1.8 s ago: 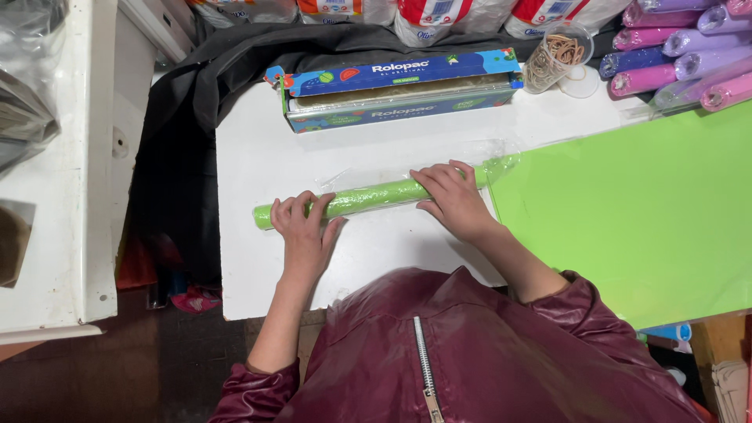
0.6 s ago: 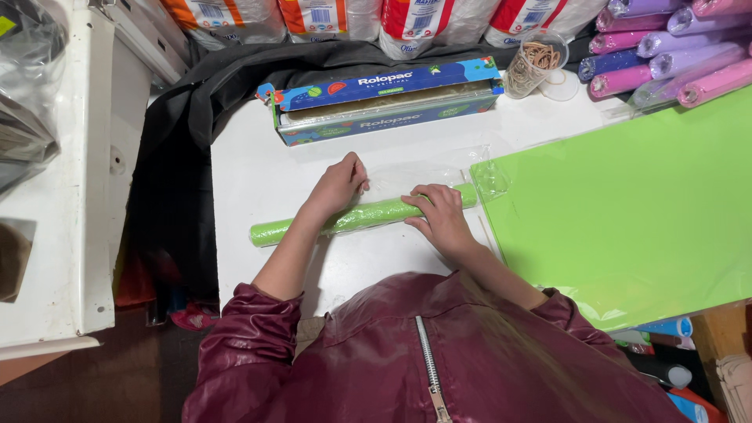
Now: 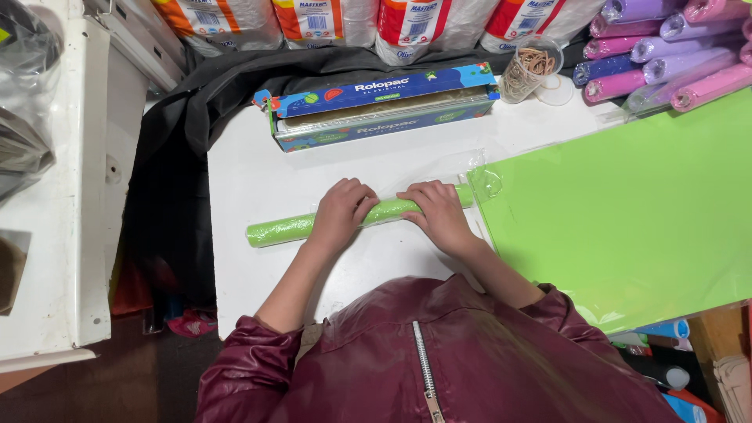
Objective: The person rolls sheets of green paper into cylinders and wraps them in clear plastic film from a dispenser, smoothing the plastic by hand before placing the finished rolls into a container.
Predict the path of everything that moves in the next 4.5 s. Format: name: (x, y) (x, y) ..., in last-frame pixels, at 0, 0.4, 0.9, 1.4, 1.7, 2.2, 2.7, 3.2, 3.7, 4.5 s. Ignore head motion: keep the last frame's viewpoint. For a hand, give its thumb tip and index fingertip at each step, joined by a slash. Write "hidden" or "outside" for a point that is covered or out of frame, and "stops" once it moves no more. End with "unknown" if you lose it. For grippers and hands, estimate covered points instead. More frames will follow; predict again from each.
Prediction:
green paper roll: (369, 213) (367, 217) (367, 215) (370, 218) (364, 223) (361, 217) (362, 225) (356, 225) (351, 221) (359, 221)
clear plastic film piece: (397, 192) (385, 200) (391, 199) (396, 211) (388, 216) (384, 212) (385, 216) (379, 215) stops
left hand: (376, 198)/(371, 200) (374, 205)/(375, 203) (371, 204)/(373, 200) (372, 219)/(372, 215) (354, 252)/(360, 244) (345, 232)/(349, 202) (351, 239)/(362, 205) (348, 242)/(356, 205) (340, 244)/(340, 206) (344, 245)/(346, 207)
right hand: (401, 216)/(402, 193) (397, 212)/(392, 185) (421, 194)/(421, 181) (435, 214)/(440, 207) (435, 213)/(442, 209) (435, 206)/(440, 202) (440, 198)/(444, 192) (465, 187)/(463, 180) (461, 189)/(462, 169) (476, 168)/(474, 164)

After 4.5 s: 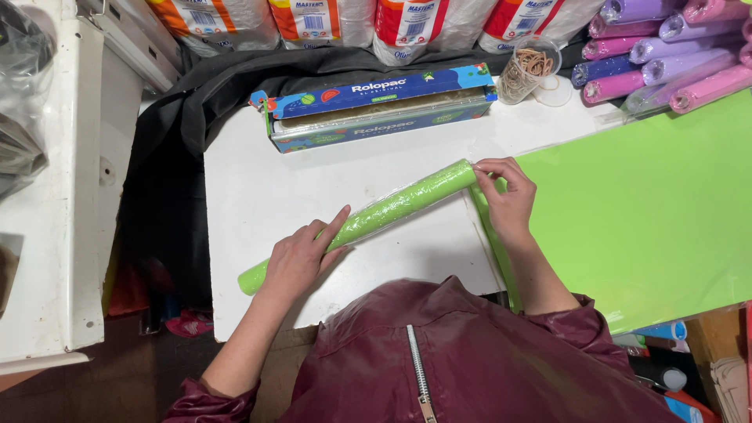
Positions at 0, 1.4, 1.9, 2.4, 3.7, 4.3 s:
green paper roll: (360, 224) (395, 235) (400, 238) (395, 249) (426, 275) (439, 309)
clear plastic film piece: (378, 214) (401, 229) (405, 233) (401, 244) (430, 270) (439, 309)
left hand: (345, 249)/(347, 211) (388, 287)/(378, 251) (386, 295)/(385, 261) (378, 305)/(385, 270) (398, 346)/(397, 297) (309, 347)/(322, 343)
right hand: (478, 171)/(476, 167) (463, 138)/(468, 141) (473, 146)/(479, 138) (493, 165)/(469, 171) (516, 171)/(512, 158) (557, 260)/(556, 256)

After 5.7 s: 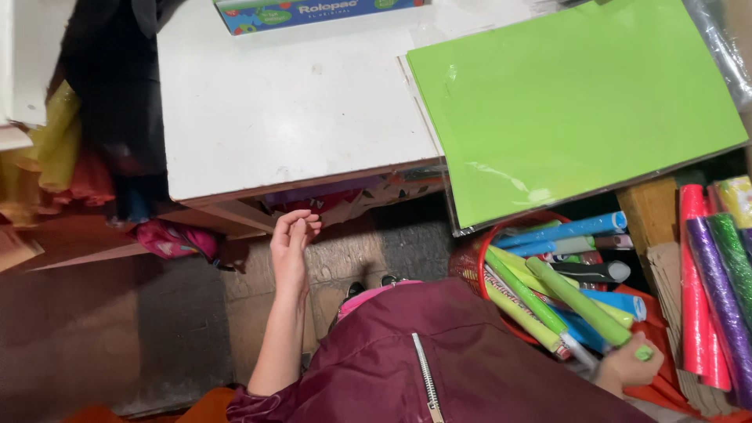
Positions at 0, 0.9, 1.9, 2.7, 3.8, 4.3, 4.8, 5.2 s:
green paper sheet: hidden (575, 106) (556, 89) (516, 23) outside outside outside outside
stack of green sheets in plastic sleeve: (576, 112) (567, 117) (564, 119) (553, 152) (570, 99) stops
left hand: (300, 220)/(306, 214) (449, 172)/(449, 149) (430, 127)/(421, 115) (393, 73)/(394, 79) outside unknown
right hand: (647, 335)/(648, 345) (508, 196)/(501, 195) (533, 182)/(513, 180) (685, 181)/(678, 177) (473, 95)/(494, 64) (387, 55)/(401, 35) (415, 63)/(422, 38) (419, 65)/(426, 43)

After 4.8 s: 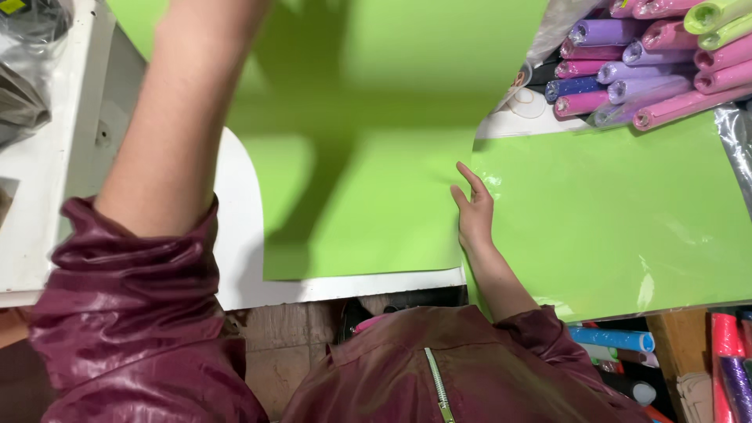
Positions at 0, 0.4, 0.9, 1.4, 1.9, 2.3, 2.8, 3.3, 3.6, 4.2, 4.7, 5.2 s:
green paper sheet: (370, 118) (360, 138) (348, 118) (348, 114) (353, 119) (359, 122) (358, 126) (354, 123) (352, 128) (352, 119) (352, 116) (349, 111)
right hand: (452, 188)/(461, 163) (455, 187)/(463, 165) (396, 251)/(402, 219) (444, 239)/(446, 237) (443, 220)/(448, 214) (415, 226)/(411, 220) (415, 222)/(427, 223) (443, 232)/(442, 227) (454, 235)/(452, 227) (454, 211)/(455, 208) (457, 200)/(459, 200) (451, 207)/(455, 195)

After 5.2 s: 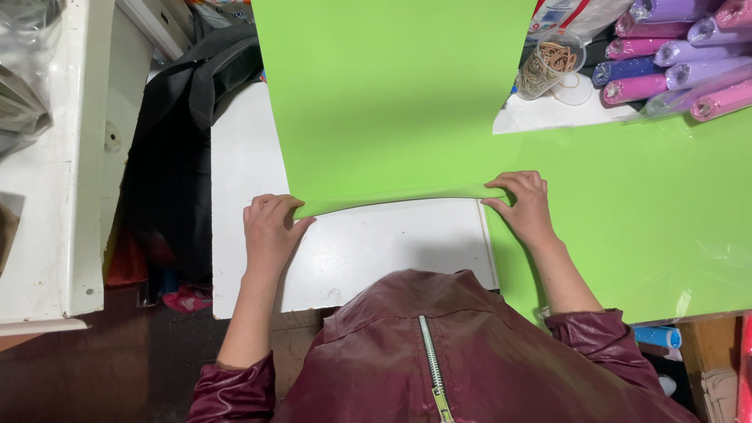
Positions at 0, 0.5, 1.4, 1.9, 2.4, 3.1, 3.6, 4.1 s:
green paper sheet: (388, 100) (385, 88) (380, 87) (379, 85) (376, 94) (377, 91) (370, 96) (373, 101)
left hand: (314, 218)/(300, 207) (300, 184)/(297, 184) (310, 177)/(314, 171) (336, 173)/(336, 164) (334, 190)/(343, 186) (344, 181)/(339, 172) (337, 175)/(335, 168) (354, 178)/(359, 160)
right hand: (486, 200)/(490, 188) (487, 167)/(489, 162) (477, 163)/(479, 159) (451, 165)/(457, 152) (450, 177)/(462, 169) (451, 175)/(460, 162) (441, 167)/(453, 149) (432, 167)/(434, 152)

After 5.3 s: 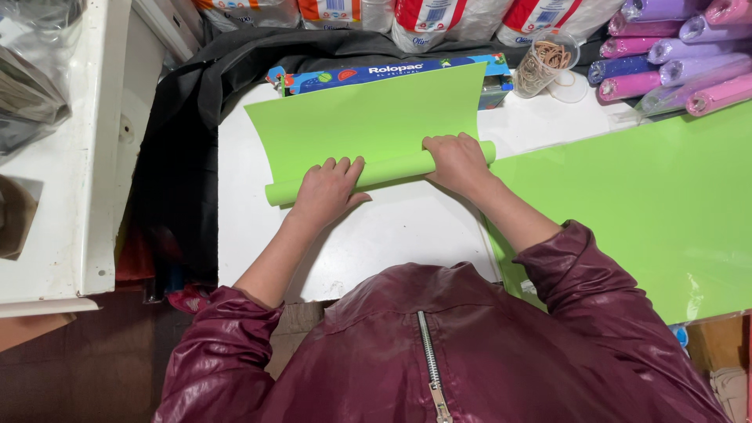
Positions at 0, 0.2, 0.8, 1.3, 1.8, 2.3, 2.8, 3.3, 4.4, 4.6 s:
green paper sheet: (378, 150) (376, 162) (391, 189) (404, 203) (412, 202) (418, 209) (447, 203) (489, 178) (554, 133) (555, 130)
left hand: (364, 190)/(357, 164) (338, 186)/(345, 179) (348, 214)/(358, 185) (369, 227)/(377, 190) (370, 226)/(375, 195) (378, 236)/(393, 200) (375, 227)/(380, 187) (378, 156)/(388, 156) (494, 87)/(498, 91) (469, 92)/(472, 94)
right hand: (425, 176)/(426, 153) (425, 184)/(424, 168) (431, 196)/(428, 172) (432, 221)/(430, 194) (424, 220)/(424, 193) (424, 225)/(419, 190) (454, 217)/(428, 193) (490, 198)/(476, 178) (544, 153)/(525, 135) (544, 149)/(527, 131)

